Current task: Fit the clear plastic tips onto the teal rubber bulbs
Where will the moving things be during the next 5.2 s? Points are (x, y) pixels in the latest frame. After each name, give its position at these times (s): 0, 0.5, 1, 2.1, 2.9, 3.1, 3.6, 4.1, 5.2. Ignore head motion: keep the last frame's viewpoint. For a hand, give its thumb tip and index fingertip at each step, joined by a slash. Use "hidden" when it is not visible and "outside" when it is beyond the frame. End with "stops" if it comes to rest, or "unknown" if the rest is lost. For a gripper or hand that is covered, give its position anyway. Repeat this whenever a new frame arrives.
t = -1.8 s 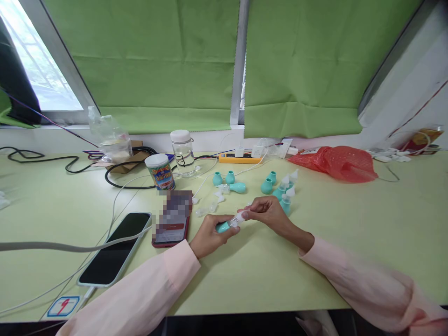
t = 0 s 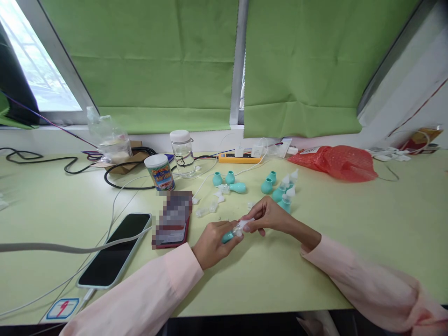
teal rubber bulb: (227, 237) (228, 238) (231, 228) (260, 193) stops
clear pointed plastic tip: (244, 224) (243, 225) (246, 211) hidden (263, 179) stops
clear plastic connector collar: hidden hidden hidden (252, 204) (248, 205) (248, 207) (242, 221) stops
left hand: (242, 236)/(246, 230) (242, 236)/(241, 234) (239, 231)/(236, 211) (217, 219)/(219, 220) (226, 228)/(232, 226) (226, 228)/(232, 224) (234, 220)/(235, 216) (236, 222)/(239, 217) (242, 229)/(241, 210)
right hand: (247, 232)/(241, 225) (248, 227)/(240, 219) (249, 205)/(245, 202) (261, 179)/(261, 168) (254, 206)/(244, 205) (253, 208)/(245, 206) (247, 215)/(240, 198) (246, 217)/(238, 213) (245, 219)/(243, 211)

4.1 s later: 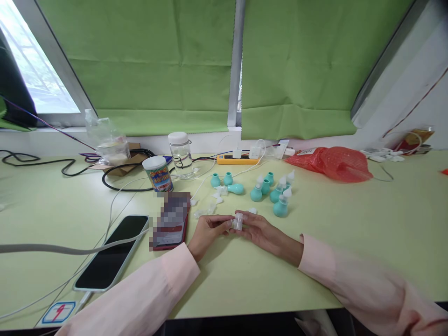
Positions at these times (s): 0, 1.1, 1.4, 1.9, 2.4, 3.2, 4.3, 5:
teal rubber bulb: (228, 179) (228, 179) (228, 179) (228, 179) (228, 179) (228, 176) (251, 224) (250, 228)
clear plastic connector collar: (237, 222) (238, 219) (239, 218) (235, 224) (228, 224) (223, 214) (231, 222) (233, 227)
left hand: (234, 222)/(236, 217) (239, 230)/(238, 211) (238, 231)/(239, 211) (229, 215)/(233, 205) (228, 216)/(229, 210) (223, 215)/(224, 209) (235, 224)/(234, 221) (239, 232)/(241, 225)
right hand: (243, 217)/(236, 213) (242, 219)/(240, 211) (244, 218)/(242, 210) (238, 231)/(237, 218) (239, 223)/(234, 197) (228, 177)/(228, 170) (247, 227)/(244, 221) (244, 238)/(242, 232)

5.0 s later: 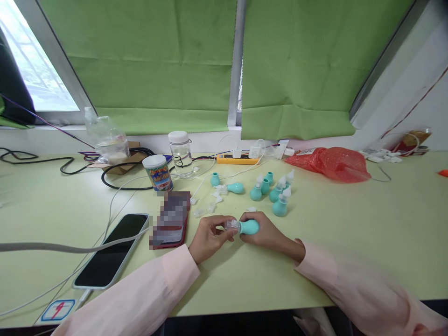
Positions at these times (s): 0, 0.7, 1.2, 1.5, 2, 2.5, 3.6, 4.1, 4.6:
teal rubber bulb: (249, 227) (252, 221) (260, 218) (258, 219) (264, 215) (265, 223) (261, 233) (263, 230) (314, 201)
clear pointed plastic tip: hidden hidden hidden hidden (233, 208) (234, 218) (234, 225) (239, 225) (309, 181)
clear plastic connector collar: (233, 226) (241, 219) (251, 209) (249, 211) (247, 213) (247, 222) (244, 228) (248, 228) (312, 190)
left hand: (239, 231)/(241, 224) (224, 217)/(226, 199) (217, 212)/(218, 196) (218, 202)/(218, 200) (230, 211)/(233, 203) (235, 219)/(238, 217) (235, 231)/(239, 224) (240, 230)/(242, 223) (221, 214)/(224, 207)
right hand: (244, 236)/(242, 231) (242, 232)/(244, 227) (252, 215)/(249, 214) (251, 219)/(248, 218) (250, 220)/(250, 214) (252, 228)/(249, 217) (249, 234)/(244, 225) (252, 237)/(249, 231) (309, 193)/(311, 192)

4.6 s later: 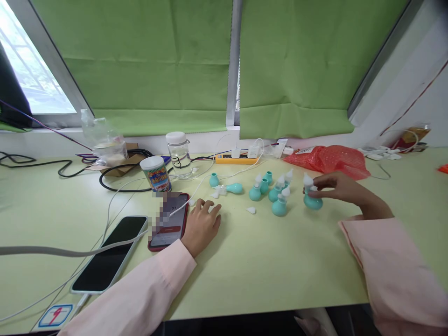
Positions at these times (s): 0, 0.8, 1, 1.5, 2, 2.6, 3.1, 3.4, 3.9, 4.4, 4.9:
teal rubber bulb: (313, 201) (296, 198) stops
teal rubber bulb: (214, 180) (214, 180) (214, 180) (214, 180) (214, 180) (214, 180) (214, 180) (214, 180) (213, 178) (219, 188) (249, 220)
clear plastic connector collar: (310, 189) (301, 190) stops
clear plastic connector collar: hidden hidden hidden (223, 221) (225, 227) (223, 225) (226, 224) (226, 227) (225, 223) (215, 212) (223, 213)
left hand: (220, 215)/(223, 208) (210, 219)/(220, 208) (213, 218)/(220, 215) (227, 225)/(229, 219) (232, 232)/(230, 226) (231, 228)/(224, 217) (233, 226)/(232, 218) (234, 228)/(233, 228) (234, 225)/(230, 223) (224, 213)/(223, 208) (228, 217)/(227, 209)
right hand: (308, 192)/(310, 191) (307, 184)/(315, 163) (265, 188)/(260, 177) (233, 211)/(230, 212) (234, 224)/(229, 223) (236, 233)/(228, 222) (241, 205)/(239, 197) (231, 196)/(227, 191) (212, 181)/(211, 170) (222, 183)/(221, 175) (243, 225)/(241, 214)

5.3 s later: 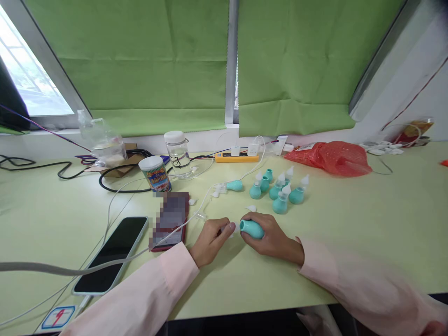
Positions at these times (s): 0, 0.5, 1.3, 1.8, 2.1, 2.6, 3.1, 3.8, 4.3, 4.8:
teal rubber bulb: (252, 229) (246, 236) (248, 221) (242, 201) (241, 203) (242, 205) (242, 205) (234, 224) (230, 236) (229, 237)
clear pointed plastic tip: (252, 208) (252, 208) hidden hidden hidden (254, 207) (248, 206) (237, 204) (229, 210) (229, 215)
clear plastic connector collar: (232, 228) (232, 232) (234, 218) (245, 192) (243, 194) (242, 193) (242, 193) (235, 207) (228, 218) (227, 223)
left hand: (234, 222)/(229, 240) (227, 219)/(223, 238) (215, 208)/(226, 218) (209, 222)/(220, 224) (211, 222)/(219, 223) (207, 224)/(215, 227) (228, 225)/(235, 212) (237, 218)/(235, 197) (232, 219)/(233, 203) (232, 220)/(233, 216)
right hand: (244, 233)/(243, 226) (244, 238)/(238, 234) (238, 229)/(236, 225) (241, 201)/(239, 193) (241, 205)/(239, 194) (257, 209)/(245, 200) (247, 191)/(234, 188) (234, 207)/(229, 199) (234, 211)/(226, 204) (232, 215)/(226, 213)

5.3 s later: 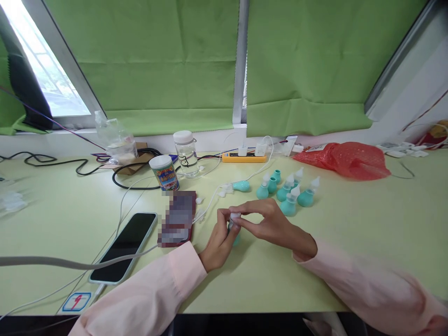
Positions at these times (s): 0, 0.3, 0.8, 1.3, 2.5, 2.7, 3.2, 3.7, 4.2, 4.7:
teal rubber bulb: (235, 238) (235, 239) (236, 236) (236, 233) (229, 254) (226, 236) (228, 235) (230, 235) (222, 241) (223, 243)
clear pointed plastic tip: (235, 217) (236, 218) (238, 221) (240, 218) (241, 220) (233, 210) (236, 217) (235, 215) (226, 206) (229, 212)
clear plastic connector collar: (233, 224) (234, 225) (236, 229) hidden (234, 234) (228, 222) (232, 228) (233, 225) (225, 219) (227, 222)
left hand: (239, 224)/(238, 219) (241, 223)/(242, 219) (243, 225)/(247, 224) (246, 229)/(250, 225) (249, 237)/(240, 257) (239, 223)/(236, 236) (238, 230)/(239, 238) (236, 223)/(237, 215) (223, 209)/(231, 213) (225, 215)/(234, 228)
right hand: (238, 219)/(229, 213) (238, 219)/(229, 217) (237, 221)/(233, 224) (234, 219)/(235, 223) (238, 227)/(242, 235) (230, 214)/(234, 222) (233, 222)/(238, 229) (211, 183)/(207, 182) (203, 184)/(201, 188) (228, 207)/(230, 215)

